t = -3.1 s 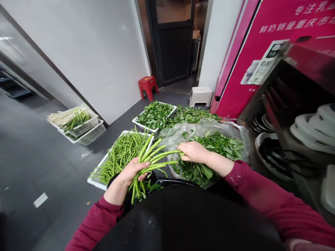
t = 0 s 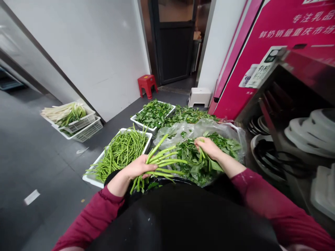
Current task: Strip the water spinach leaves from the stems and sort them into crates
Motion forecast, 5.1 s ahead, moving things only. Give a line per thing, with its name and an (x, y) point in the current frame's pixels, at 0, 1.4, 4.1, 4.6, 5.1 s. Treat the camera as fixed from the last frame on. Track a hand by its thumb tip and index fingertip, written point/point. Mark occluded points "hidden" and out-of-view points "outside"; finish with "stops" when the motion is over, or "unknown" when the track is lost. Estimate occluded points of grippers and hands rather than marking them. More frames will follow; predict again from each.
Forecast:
bunch of water spinach stems: (154, 163) (106, 158) (115, 169) hidden hidden
bunch of water spinach leaves: (204, 162) (177, 147) hidden (162, 161) (170, 138)
left hand: (160, 166)/(157, 169) (105, 166)/(109, 165) (108, 173)/(106, 176) (162, 165)/(156, 137) (172, 135)/(172, 133)
right hand: (193, 143)/(191, 146) (165, 133)/(167, 130) unknown

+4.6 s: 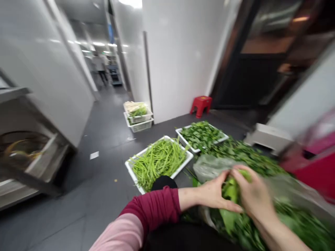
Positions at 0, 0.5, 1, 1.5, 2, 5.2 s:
bunch of water spinach leaves: (233, 206) (232, 175) (206, 130) (207, 131) (207, 133) hidden
clear plastic bag: (217, 169) (217, 169) (217, 169) (217, 169) (217, 169) (293, 194)
left hand: (242, 215)/(229, 170) (235, 173)/(236, 170) (206, 129)/(202, 128) (207, 133)/(205, 128) unknown

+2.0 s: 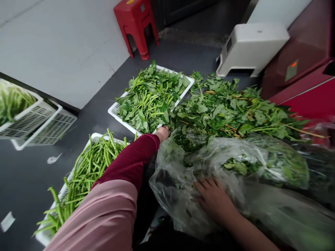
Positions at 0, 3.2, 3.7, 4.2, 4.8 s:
clear plastic bag: (220, 171) hidden outside outside outside

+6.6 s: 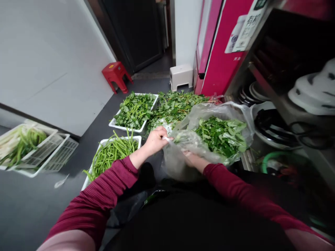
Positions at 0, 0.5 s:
clear plastic bag: (187, 153) (193, 150)

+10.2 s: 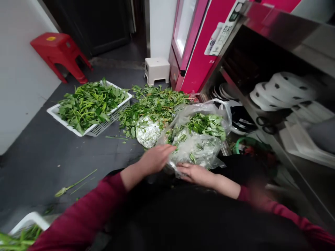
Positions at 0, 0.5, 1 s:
clear plastic bag: (193, 152) (202, 156) (209, 141)
left hand: (164, 157)/(172, 148) (188, 161)/(187, 156) (164, 113)/(163, 114)
right hand: (183, 176)/(176, 168) (217, 144)/(214, 144) (262, 103)/(258, 102)

